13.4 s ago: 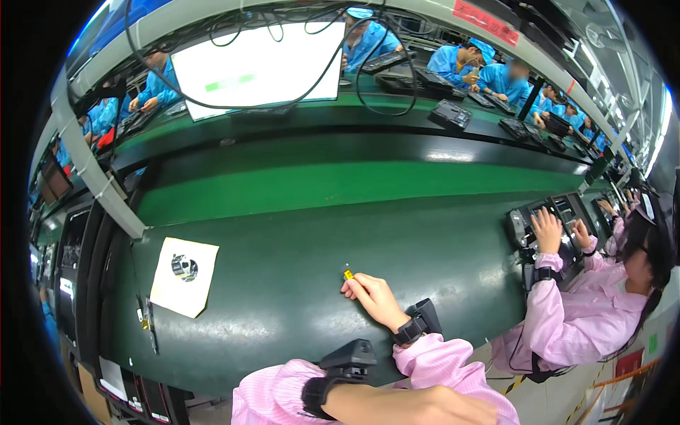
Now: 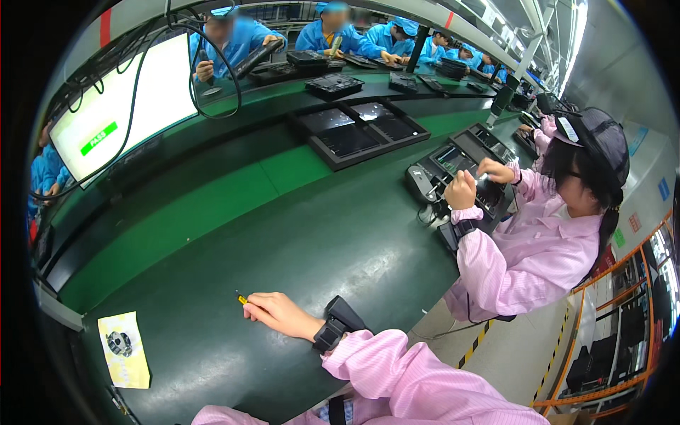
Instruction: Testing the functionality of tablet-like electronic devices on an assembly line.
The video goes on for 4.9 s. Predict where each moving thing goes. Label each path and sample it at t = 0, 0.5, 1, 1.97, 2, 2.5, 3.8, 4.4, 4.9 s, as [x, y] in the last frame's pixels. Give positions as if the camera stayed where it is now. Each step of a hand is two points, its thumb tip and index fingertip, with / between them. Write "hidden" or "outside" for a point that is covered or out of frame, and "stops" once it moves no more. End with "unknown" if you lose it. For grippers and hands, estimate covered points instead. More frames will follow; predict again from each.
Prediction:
black foam tray: [361, 131] [361, 131] [361, 131] [343, 137] [342, 137] [299, 196] [248, 314] stops
black tablet with protective film: [342, 135] [342, 135] [342, 135] [311, 142] [309, 142] [262, 215] [220, 352] stops
black tablet with protective film: [387, 121] [387, 121] [387, 121] [369, 125] [368, 125] [339, 174] [282, 290] [310, 298] [310, 298]
test card with yellow tab: [242, 300] [242, 299] [307, 311] [391, 305] [392, 304] [399, 299] [332, 268] [394, 294] [364, 390]
right hand: [247, 305]/[252, 314] [249, 305]/[253, 314] [313, 322]/[308, 325] [391, 308]/[386, 315] [391, 308]/[386, 315] [398, 305]/[390, 310] [335, 273]/[326, 289] [401, 298]/[388, 314] [365, 397]/[350, 400]

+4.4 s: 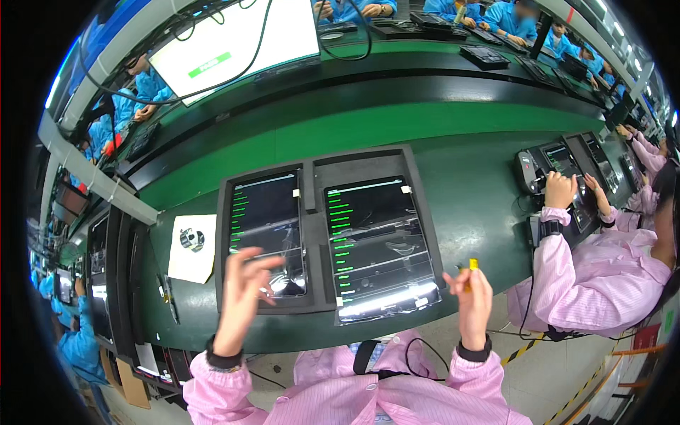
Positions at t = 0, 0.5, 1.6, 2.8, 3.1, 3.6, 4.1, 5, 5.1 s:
black tablet with protective film: [266, 236] [266, 236] [266, 236] [266, 236] [266, 236] [292, 273] [292, 272] [295, 283] [295, 283]
test card with yellow tab: [473, 265] [402, 346] [402, 307] [352, 333] stops
test card with yellow tab: hidden hidden hidden hidden hidden [354, 334] [364, 330] [382, 322] [386, 324]
left hand: [261, 275]/[257, 255] [225, 314]/[228, 304] [332, 268]/[307, 263] [309, 312]/[311, 306] [303, 331]/[306, 324] [340, 340]/[341, 312] [339, 329]/[342, 312] [259, 325]/[266, 311] [261, 334]/[269, 320]
right hand: [478, 270]/[460, 282] [405, 352]/[388, 351] [398, 321]/[385, 329] [354, 340]/[343, 351] [356, 336]/[343, 347] [359, 320]/[355, 316] [359, 320]/[357, 317] [384, 331]/[371, 328] [388, 337]/[374, 334]

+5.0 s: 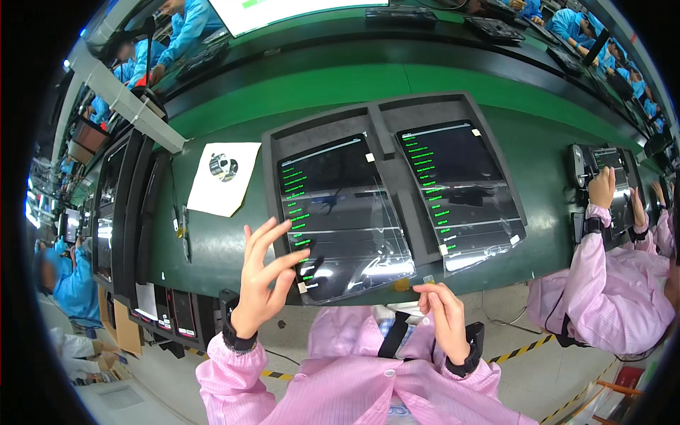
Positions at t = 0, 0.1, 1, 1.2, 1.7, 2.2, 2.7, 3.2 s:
black tablet with protective film: [462, 194] [462, 194] [462, 194] [462, 194] [462, 194] [460, 199] [460, 195] [478, 191]
test card with yellow tab: [430, 284] [434, 287] [508, 251] [508, 251] [505, 249] [503, 252] hidden hidden
left hand: [295, 270]/[306, 254] [295, 281]/[306, 266] [297, 256]/[307, 227] [320, 240]/[324, 213] [405, 185]/[394, 173] [419, 125]/[401, 132] [425, 121]/[397, 134] [447, 251]/[449, 237]
right hand: [430, 294]/[417, 289] [433, 301]/[419, 297] [509, 257]/[512, 256] [510, 256]/[513, 257] [508, 254]/[510, 256] [502, 257]/[511, 229] [493, 254]/[503, 234] [507, 244]/[512, 231]

